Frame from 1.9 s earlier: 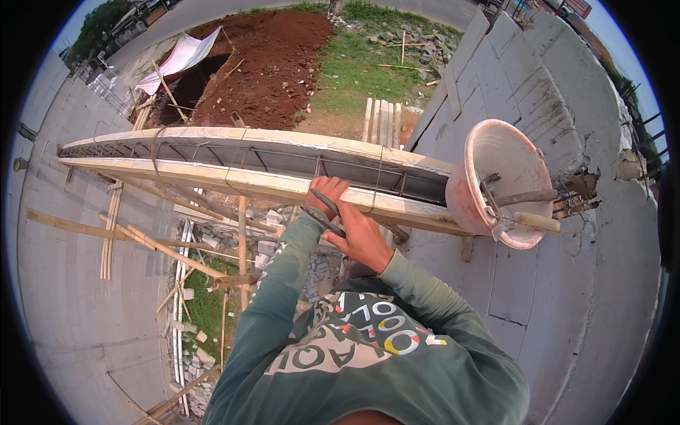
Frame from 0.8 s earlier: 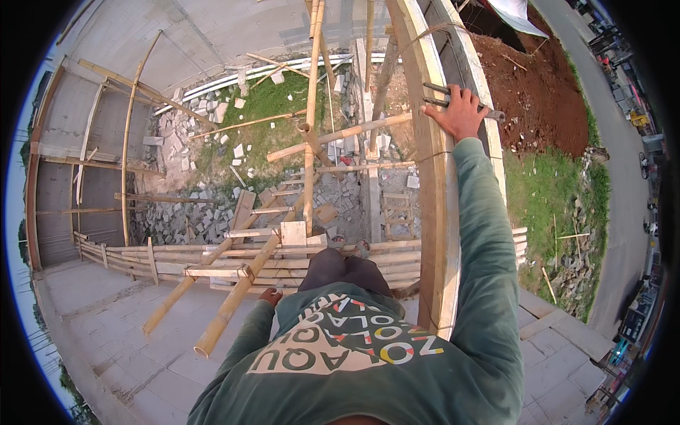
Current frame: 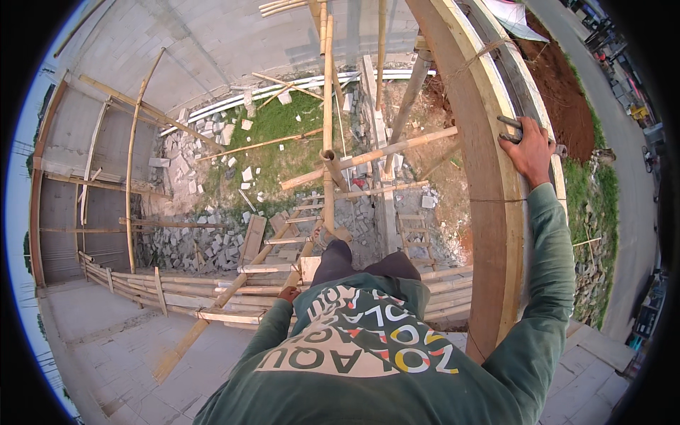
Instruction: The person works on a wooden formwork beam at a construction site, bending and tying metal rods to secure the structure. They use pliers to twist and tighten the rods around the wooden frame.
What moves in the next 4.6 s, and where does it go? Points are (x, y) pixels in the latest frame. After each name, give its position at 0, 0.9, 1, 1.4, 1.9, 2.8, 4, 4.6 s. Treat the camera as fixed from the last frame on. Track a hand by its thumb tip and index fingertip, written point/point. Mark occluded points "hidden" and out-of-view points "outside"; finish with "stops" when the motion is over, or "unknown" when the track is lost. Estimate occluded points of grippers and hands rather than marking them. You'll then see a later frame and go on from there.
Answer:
dark metal pliers: (522, 134) (532, 152) (530, 155) (520, 159) (519, 160) (522, 178) (524, 154) (540, 206)
left hand: (300, 291)/(296, 286) (268, 181)/(268, 179) (269, 154)/(270, 151) (310, 44)/(312, 41) (384, 8)/(391, 3) outside outside outside
right hand: (504, 143)/(520, 122) (520, 158)/(533, 142) (519, 160)/(533, 146) (507, 151)/(535, 156) (500, 151)/(527, 159) (501, 177)/(531, 172) (511, 155)/(541, 164) (521, 175)/(530, 183)

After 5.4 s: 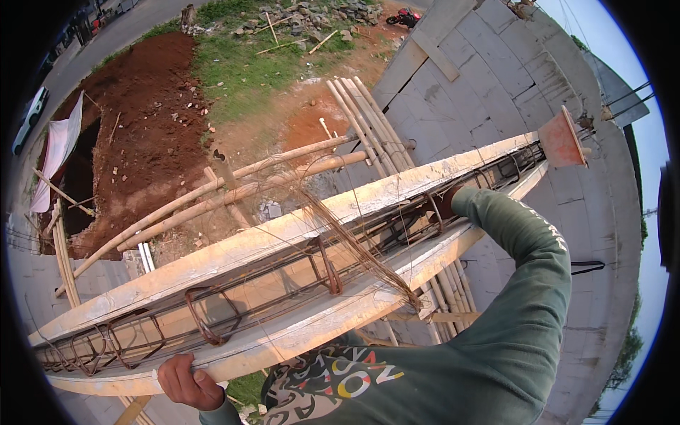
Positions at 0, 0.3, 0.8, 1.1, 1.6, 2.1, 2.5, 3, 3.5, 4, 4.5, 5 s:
dark metal pliers: hidden hidden hidden hidden hidden hidden (480, 174) (541, 189) (462, 119) (455, 164) (468, 193) (468, 193)
bundle of rusty tie wires: (363, 253) (363, 253) (363, 253) (363, 253) (363, 253) (363, 253) (363, 253) (363, 253) (363, 253) (363, 253) (377, 245) (109, 250)
left hand: (195, 370)/(187, 357) (199, 373)/(190, 360) (203, 369)/(196, 357) (204, 367)/(198, 355) (205, 365)/(198, 352) (205, 357)/(196, 347) (205, 354)/(195, 345) (203, 354)/(194, 345) (195, 361)/(187, 346) (194, 358)/(187, 345) (222, 388)/(195, 364) (210, 372)/(170, 357)
right hand: (435, 225)/(425, 214) (434, 229)/(425, 218) (430, 230)/(421, 219) (431, 228)/(423, 217) (438, 219)/(431, 209) (450, 206)/(444, 194) (482, 181)/(487, 175) (579, 161)/(562, 147) (451, 129)/(463, 128) (434, 185)/(448, 177) (374, 267)/(385, 264) unknown

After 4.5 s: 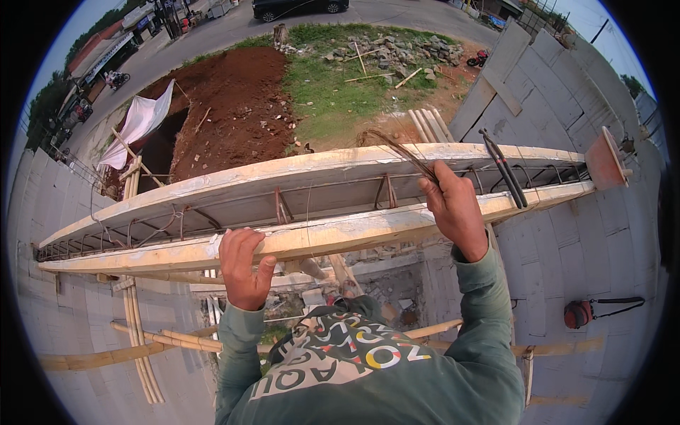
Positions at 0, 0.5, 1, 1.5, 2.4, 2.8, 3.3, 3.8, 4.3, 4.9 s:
bundle of rusty tie wires: (425, 170) (285, 83) (287, 37) (171, 24) (202, 145) (239, 72) (466, 176) (430, 189) (428, 185) (426, 192)
bent rusty metal rod: (112, 229) (112, 229) (112, 229) (112, 229) (111, 237) (114, 234) (109, 214) (96, 172) (87, 153) (79, 152)
thin white wire: (159, 228) (159, 228) (159, 228) (159, 228) (159, 228) (163, 230) (141, 225) (88, 189) (64, 135) (52, 138)
left hand: (272, 255)/(257, 236) (259, 271)/(231, 241) (266, 267)/(234, 246) (265, 267)/(233, 248) (103, 240)/(103, 244) (122, 238)/(117, 244) (92, 205)/(93, 206) (71, 138)/(84, 125) (74, 140)/(91, 126) (68, 153)/(84, 136)
right hand: (422, 181)/(430, 184) (237, 50)/(253, 68) (274, 25)/(282, 35) (179, 42)/(176, 25) (205, 148)/(211, 145) (251, 79)/(260, 72) (471, 206)/(470, 214) (426, 233)/(440, 234) (412, 230)/(434, 230) (413, 231)/(435, 234)

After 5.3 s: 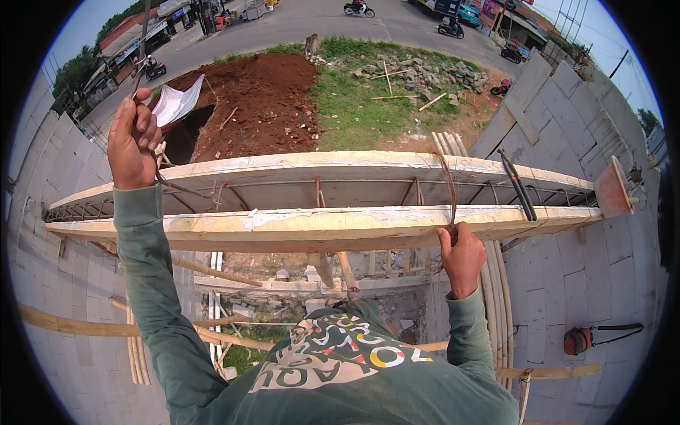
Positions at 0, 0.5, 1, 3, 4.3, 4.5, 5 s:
bent rusty metal rod: (137, 101) (137, 103) (153, 96) (317, 98) (274, 90) stops
thin white wire: (141, 64) (139, 65) (154, 59) (287, 116) (276, 99) stops
left hand: (128, 101)/(147, 91) (128, 106)/(147, 95) (143, 104)/(165, 97) (333, 85)/(314, 88) (217, 204)/(211, 206) (221, 203)/(214, 205) (218, 200)/(215, 199)
right hand: (441, 229)/(455, 236) (440, 233)/(468, 231) (446, 74)/(476, 61) (374, 73)/(402, 48) (385, 39)/(397, 46) (385, 39)/(397, 45) (383, 38)/(394, 41)

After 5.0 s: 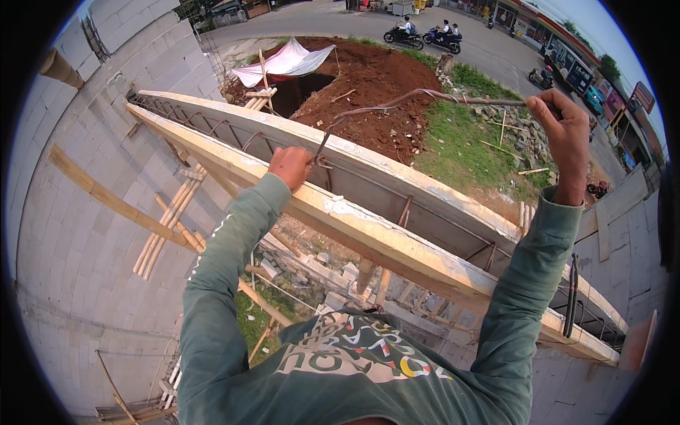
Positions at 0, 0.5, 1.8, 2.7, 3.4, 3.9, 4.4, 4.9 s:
bent rusty metal rod: (416, 93) (415, 118) (418, 126) (405, 134) (448, 128) (397, 126) (407, 117) (402, 124)
thin white wire: (404, 100) (426, 118) (449, 154) (404, 118) (396, 125) (391, 131) (396, 120) (390, 115)
left hand: (309, 167)/(306, 165) (312, 153)/(312, 151) (462, 137)/(455, 123) (429, 110)/(399, 94) (450, 160)/(426, 134) (433, 181)/(432, 123) (411, 165)/(417, 151) (431, 105)/(414, 100)
right hand: (528, 98)/(536, 106) (529, 113)/(540, 121) (502, 127)/(527, 123) (498, 136)/(531, 134) (505, 126)/(531, 127) (499, 129)/(530, 130) (504, 109)/(526, 112) (499, 127)/(531, 131)

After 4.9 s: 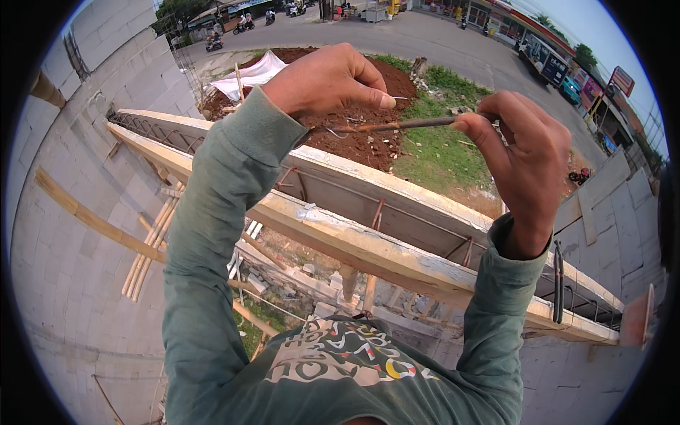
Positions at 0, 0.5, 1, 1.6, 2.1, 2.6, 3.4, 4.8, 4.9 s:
bent rusty metal rod: (358, 129) (352, 137) (344, 138) (352, 122) (351, 137) (350, 132) (355, 120) (352, 113) (355, 113)
thin white wire: (351, 121) (352, 126) (345, 139) (315, 100) (357, 159) (337, 128) (285, 71) (331, 216) (260, 231)
left hand: (390, 108)/(374, 104) (368, 62)/(355, 68) (395, 175)/(373, 123) (343, 75)/(336, 68) (399, 129)/(388, 130) (352, 175)/(314, 138) (297, 94)/(293, 97) (334, 209)/(323, 200) (285, 214)/(275, 200)
right hand: (454, 121)/(489, 121) (451, 125)/(485, 119) (452, 124)/(484, 119) (457, 110)/(484, 106) (452, 124)/(488, 116) (455, 117)/(485, 110) (461, 109)/(488, 107) (464, 100)/(487, 99) (466, 101)/(488, 101)

